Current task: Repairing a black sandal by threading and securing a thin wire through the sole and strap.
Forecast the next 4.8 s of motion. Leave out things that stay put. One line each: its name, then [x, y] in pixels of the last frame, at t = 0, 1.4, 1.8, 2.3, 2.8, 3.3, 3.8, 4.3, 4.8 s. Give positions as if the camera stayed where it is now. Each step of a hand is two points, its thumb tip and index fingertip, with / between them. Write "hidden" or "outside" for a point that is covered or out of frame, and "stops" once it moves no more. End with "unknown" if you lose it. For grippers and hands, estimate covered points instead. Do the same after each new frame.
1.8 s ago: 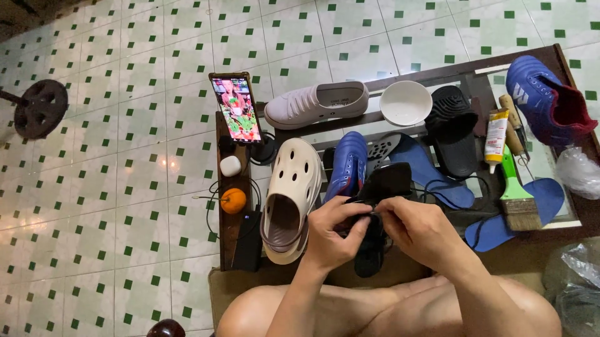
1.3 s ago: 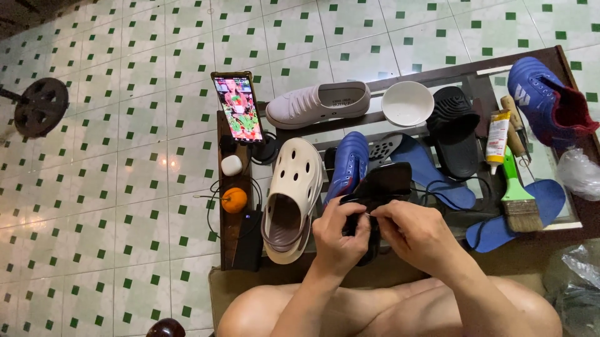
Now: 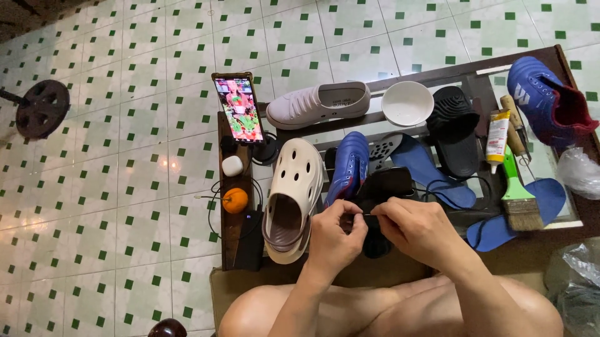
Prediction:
black strappy sandal: [378, 206] [382, 204] [380, 214] [390, 198] [380, 205] [379, 204] [381, 202] [380, 199] [384, 198]
thin metal wire: [367, 214] hidden hidden [391, 195] [378, 209] [372, 212] [377, 217] [371, 217] [379, 213]
left hand: [359, 217]/[359, 215] [369, 205]/[365, 201] [366, 227]/[367, 224] [291, 249]/[297, 254] [365, 211]/[376, 205] [362, 207]/[363, 214] [364, 219]/[367, 206] [364, 216]/[362, 210] [362, 216]/[364, 212]
right hand: [380, 211]/[380, 218] [385, 215]/[385, 212] [386, 221]/[388, 217] [406, 198]/[400, 197] [390, 214]/[387, 213] [387, 216]/[382, 217] [390, 226]/[384, 221] [382, 230]/[377, 221] [385, 218]/[386, 211]

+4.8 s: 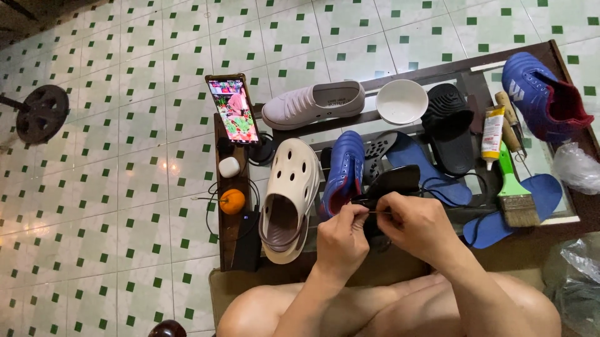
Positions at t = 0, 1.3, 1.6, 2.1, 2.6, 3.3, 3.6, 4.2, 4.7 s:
black strappy sandal: [382, 197] [370, 206] [372, 221] [376, 214] [382, 204] [390, 203] [391, 199] [381, 209] [380, 207]
thin metal wire: [377, 212] hidden [360, 217] [376, 209] [385, 207] [387, 202] [388, 201] [376, 212] [377, 218]
left hand: [360, 215]/[362, 211] [352, 222]/[346, 217] [342, 217]/[341, 220] [358, 223]/[359, 228] [376, 238]/[367, 215] [355, 242]/[348, 244] [316, 234]/[318, 245] [369, 221]/[357, 204] [370, 216]/[353, 202]
right hand: [383, 217]/[384, 210] [372, 216]/[373, 221] [372, 211]/[384, 219] [387, 214]/[389, 212] [389, 212]/[390, 212] [399, 207]/[404, 205] [398, 206]/[401, 206] [385, 216]/[392, 221] [381, 226]/[388, 231]

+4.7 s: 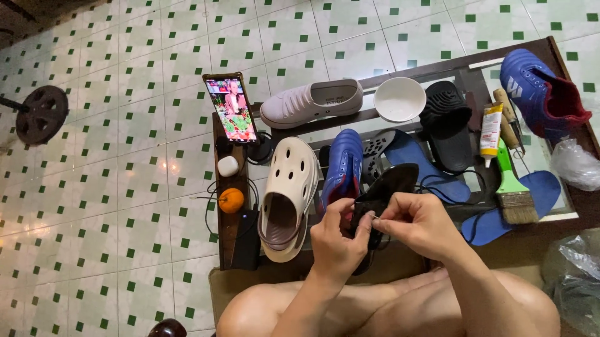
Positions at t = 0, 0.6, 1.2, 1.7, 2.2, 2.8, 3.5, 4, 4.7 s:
black strappy sandal: [378, 206] [375, 204] [384, 199] [384, 194] [390, 189] [411, 175] [413, 181] stops
left hand: [368, 215]/[351, 202] [368, 218]/[356, 202] [226, 131]/[196, 125] [232, 120]/[221, 113] [229, 136]/[226, 122] [230, 148]/[230, 131] [230, 144]/[229, 129] [234, 140]/[229, 127] [230, 140]/[231, 124]
right hand: [379, 225]/[386, 230] [377, 234]/[378, 220] [383, 213]/[394, 215] [385, 209]/[395, 210] [393, 198]/[400, 201] [418, 187]/[419, 187] [420, 193]/[421, 195] stops

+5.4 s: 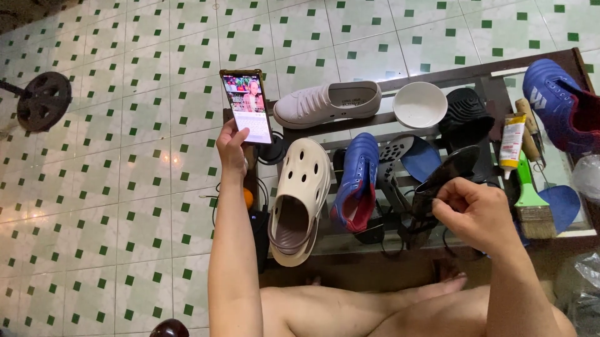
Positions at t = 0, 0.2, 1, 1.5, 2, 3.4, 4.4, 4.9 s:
left hand: [244, 133]/[241, 117] [246, 131]/[242, 118] [259, 130]/[240, 117] [249, 126]/[240, 117] [244, 129]/[240, 117] [248, 129]/[241, 120] [243, 129]/[240, 120] [233, 128]/[240, 123]

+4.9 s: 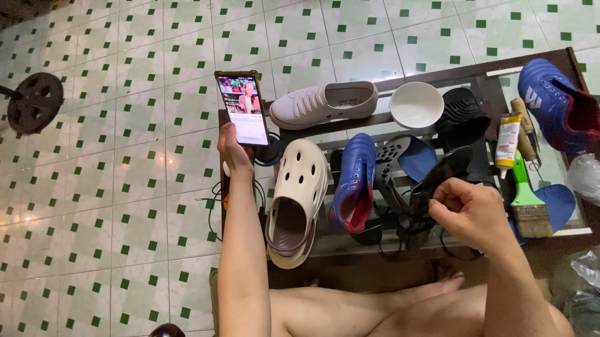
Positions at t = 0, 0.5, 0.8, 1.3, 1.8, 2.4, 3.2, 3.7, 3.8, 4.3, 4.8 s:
left hand: [230, 129]/[238, 123] [241, 133]/[238, 121] [239, 132]/[237, 121] [253, 137]/[236, 116] [260, 137]/[236, 116] [262, 138]/[236, 116] [247, 137]/[237, 115] [245, 131]/[236, 118] [245, 131]/[236, 118] [239, 138]/[232, 117] [232, 124]/[230, 113]

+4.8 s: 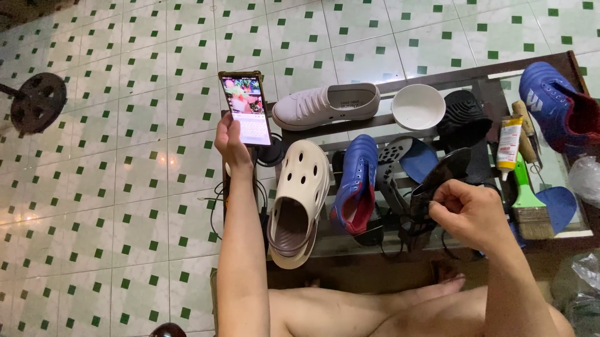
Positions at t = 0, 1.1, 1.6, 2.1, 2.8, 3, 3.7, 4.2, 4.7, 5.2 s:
black strappy sandal: [427, 193] [431, 193] [449, 203] [457, 222] [411, 251] [403, 242] [387, 225] [390, 210] [393, 192] [392, 191]
thin metal wire: hidden hidden hidden hidden hidden hidden [384, 212] [407, 226] hidden hidden
left hand: [235, 124]/[233, 113] [214, 129]/[202, 121] unknown
right hand: [436, 208]/[438, 207] [439, 209]/[442, 207] [455, 219]/[456, 215] [455, 235]/[465, 237] [416, 243]/[421, 239] [413, 213]/[414, 218] [402, 212]/[401, 214] [408, 232]/[408, 227] [392, 176]/[392, 175] [392, 174]/[392, 175]

